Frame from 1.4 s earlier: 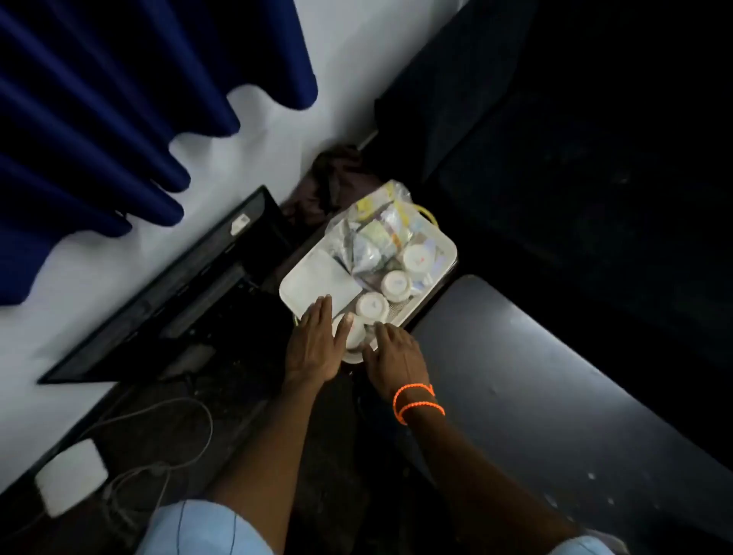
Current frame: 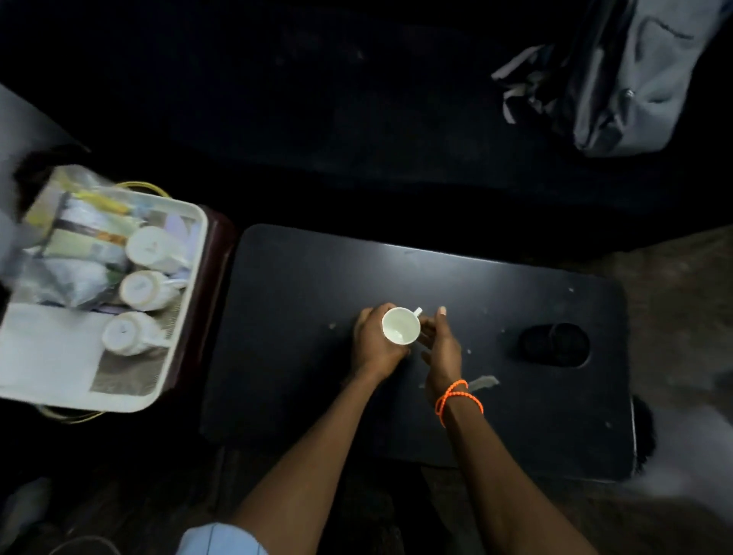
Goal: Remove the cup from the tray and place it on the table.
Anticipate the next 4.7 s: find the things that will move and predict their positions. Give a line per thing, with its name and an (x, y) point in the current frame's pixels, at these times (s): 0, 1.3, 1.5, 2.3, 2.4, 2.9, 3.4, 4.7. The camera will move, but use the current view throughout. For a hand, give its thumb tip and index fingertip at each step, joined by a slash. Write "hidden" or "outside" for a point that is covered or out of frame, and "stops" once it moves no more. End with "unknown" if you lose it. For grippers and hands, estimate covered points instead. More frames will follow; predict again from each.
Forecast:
white mug: (401, 326) (436, 346) stops
small patterned white cup: (131, 334) (131, 334) (130, 334) (318, 319) (349, 320) (402, 331) stops
small patterned white cup: (147, 289) (147, 289) (147, 289) (147, 289) (147, 289) (147, 289) (147, 289) (279, 338)
left hand: (409, 352)/(400, 316) (109, 326)/(107, 341) (74, 335)/(97, 344) (327, 325)/(300, 303) (363, 333)/(337, 305) (402, 351)/(395, 321) (182, 324)/(154, 303) (299, 355)/(274, 325)
right hand: (439, 309)/(408, 322) (194, 295)/(210, 327) (114, 299)/(129, 325) (324, 270)/(316, 305) (358, 272)/(348, 308) (402, 280)/(393, 309) (272, 275)/(280, 294) (298, 341)/(289, 335)

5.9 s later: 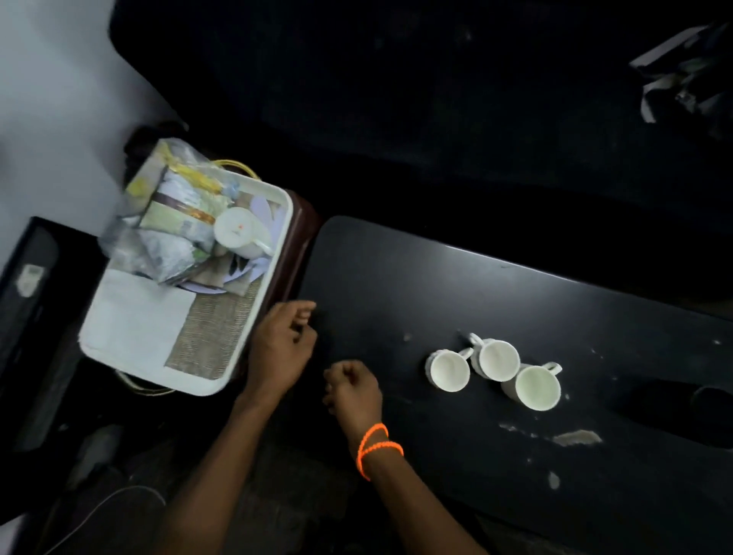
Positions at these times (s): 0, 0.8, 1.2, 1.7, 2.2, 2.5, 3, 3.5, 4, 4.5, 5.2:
white mug: (535, 387) (535, 387) (535, 387) (535, 387) (535, 387) (540, 389) (553, 424) (568, 469) (572, 486) (578, 487) (578, 487)
white mug: (240, 231) (235, 242) (383, 358) (489, 425) (486, 406) (484, 403) (484, 403) (484, 403) (484, 403) (489, 405) (472, 448)
left hand: (305, 332)/(313, 305) (205, 229)/(222, 241) (395, 389)/(382, 333) (484, 445)/(501, 405) (453, 421)/(491, 383) (536, 480)/(554, 451) (535, 453)/(526, 410) (532, 498)/(547, 439) (541, 510)/(540, 451) (507, 454)/(478, 423) (448, 474)/(465, 424)
right hand: (329, 377)/(326, 378) (251, 261)/(251, 239) (401, 368)/(399, 349) (507, 437)/(497, 415) (556, 419)/(553, 401) (551, 380)/(537, 354) (583, 405)/(576, 423) (596, 479)/(575, 460) (597, 485)/(576, 472) (513, 416)/(500, 385) (474, 466)/(479, 432)

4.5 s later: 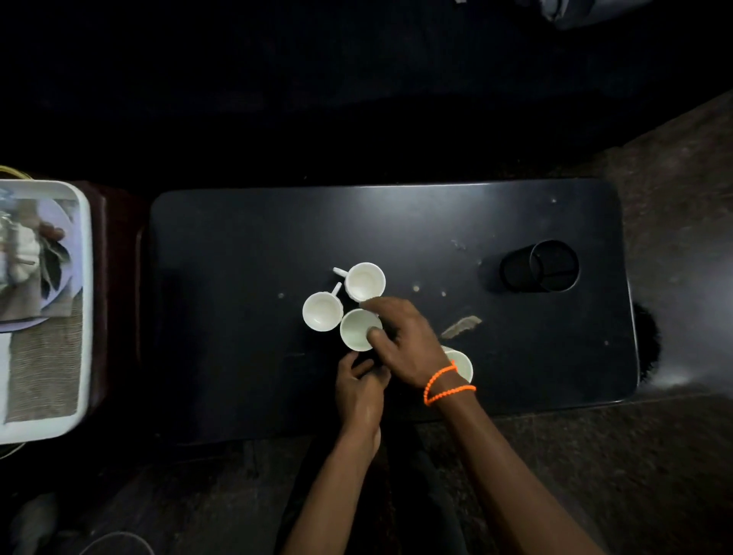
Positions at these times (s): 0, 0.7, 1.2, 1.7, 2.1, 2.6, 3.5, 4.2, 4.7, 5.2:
white mug: (458, 365) (458, 365) (458, 365) (458, 365) (458, 365) (458, 365) (458, 365) (458, 365) (458, 365) (443, 366)
small patterned white cup: (364, 281) (364, 281) (364, 281) (362, 282) (398, 281) (441, 287) (433, 285) (435, 279) (435, 285) (436, 288)
small patterned white cup: (322, 311) (322, 311) (322, 311) (322, 311) (322, 311) (322, 311) (331, 300) (349, 285) (351, 286) (344, 290)
white mug: (360, 330) (351, 375) (346, 386) (348, 385) (348, 385) (348, 385) (348, 385) (348, 385) (348, 385) (357, 380)
left hand: (393, 366)/(368, 349) (342, 406)/(342, 356) (334, 411)/(330, 365) (366, 303)/(337, 266) (392, 301)/(383, 254) (434, 299)/(434, 256) (322, 289)/(327, 280) (373, 303)/(336, 264) (362, 302)/(343, 268) (384, 392)/(340, 350)
right hand: (376, 332)/(364, 308) (364, 389)/(362, 357) (363, 392)/(366, 362) (368, 248)/(359, 256) (422, 246)/(402, 269) (473, 255)/(447, 274) (336, 293)/(331, 289) (415, 276)/(447, 260) (413, 292)/(442, 282) (415, 374)/(454, 347)

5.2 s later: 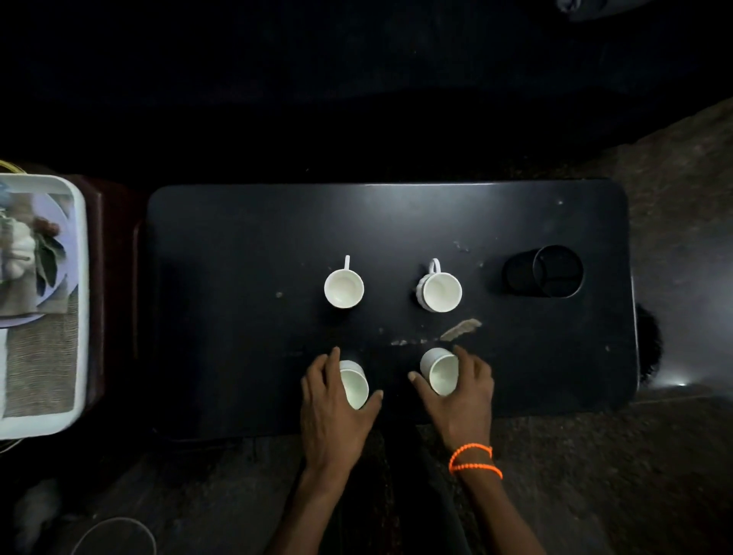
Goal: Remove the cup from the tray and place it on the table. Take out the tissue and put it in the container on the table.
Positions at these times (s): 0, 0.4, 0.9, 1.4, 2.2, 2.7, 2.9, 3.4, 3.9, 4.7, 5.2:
white paper tissue: outside outside outside outside (23, 343) (71, 314) (125, 311) (238, 258) (376, 244) (508, 309) (543, 307)
left hand: (381, 395)/(337, 352) (375, 401)/(355, 363) (381, 391)/(346, 347) (218, 357)/(194, 333) outside outside outside/(12, 349) (169, 284)/(167, 273) (360, 226)/(358, 230) (514, 257)/(511, 290) (559, 268)/(564, 277)
right hand: (413, 377)/(452, 350) (418, 388)/(449, 362) (411, 370)/(450, 353) (251, 367)/(254, 348) outside/(2, 333) outside (39, 363)/(47, 348) (232, 245)/(239, 249) (380, 232)/(378, 221) (561, 306)/(567, 286) (610, 319)/(607, 287)

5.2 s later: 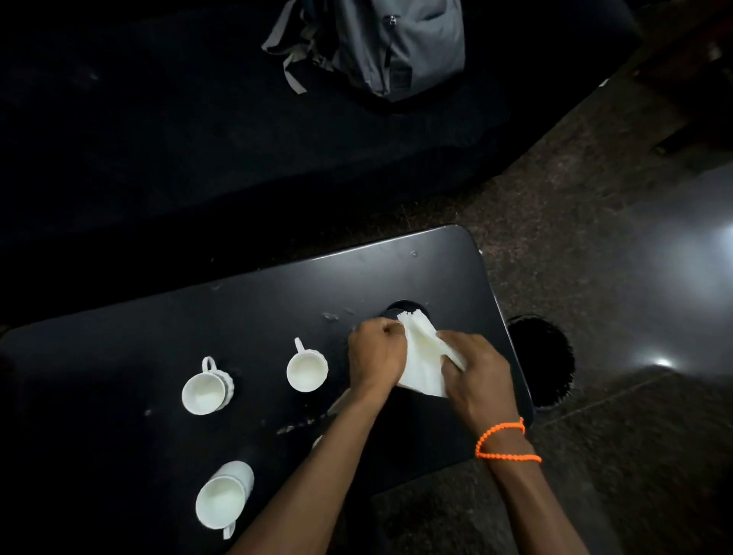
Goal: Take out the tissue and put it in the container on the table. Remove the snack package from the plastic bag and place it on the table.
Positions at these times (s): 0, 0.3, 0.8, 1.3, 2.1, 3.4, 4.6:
white paper tissue: (424, 355) (422, 346) (416, 329) (419, 336) (408, 411) hidden hidden
black cylindrical container: (403, 310) (403, 310) (403, 310) (403, 331) (399, 398) hidden hidden
left hand: (392, 328)/(404, 333) (408, 325)/(399, 331) (376, 329)/(383, 329) (382, 301)/(400, 313) (378, 370)/(390, 370) outside outside
right hand: (448, 365)/(440, 335) (439, 337)/(431, 317) (432, 309)/(437, 317) (454, 304)/(413, 317) (444, 374)/(407, 383) outside outside

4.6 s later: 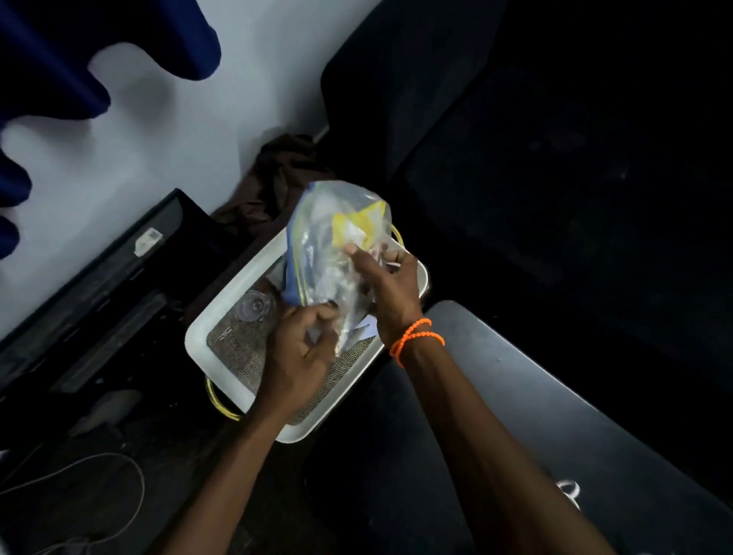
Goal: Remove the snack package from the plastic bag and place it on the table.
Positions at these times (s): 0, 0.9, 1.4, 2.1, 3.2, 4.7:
clear plastic zip bag: (336, 257) (404, 267) (478, 365) (483, 439) (443, 450) (434, 447)
yellow snack packet: (360, 225) (368, 242) (469, 331) hidden (503, 421) (515, 396)
green snack packet: hidden hidden hidden hidden (422, 481) (499, 417)
dark red snack packet: hidden hidden (461, 388) hidden (440, 439) (431, 433)
left hand: (334, 330)/(341, 324) (420, 274)/(417, 278) (459, 362)/(439, 361) (433, 395)/(431, 442) (414, 405)/(391, 456) (381, 404)/(387, 454)
right hand: (348, 250)/(377, 261) (420, 261)/(390, 258) (492, 382)/(472, 375) (424, 392)/(430, 381) (534, 399)/(561, 400) (503, 413)/(523, 406)

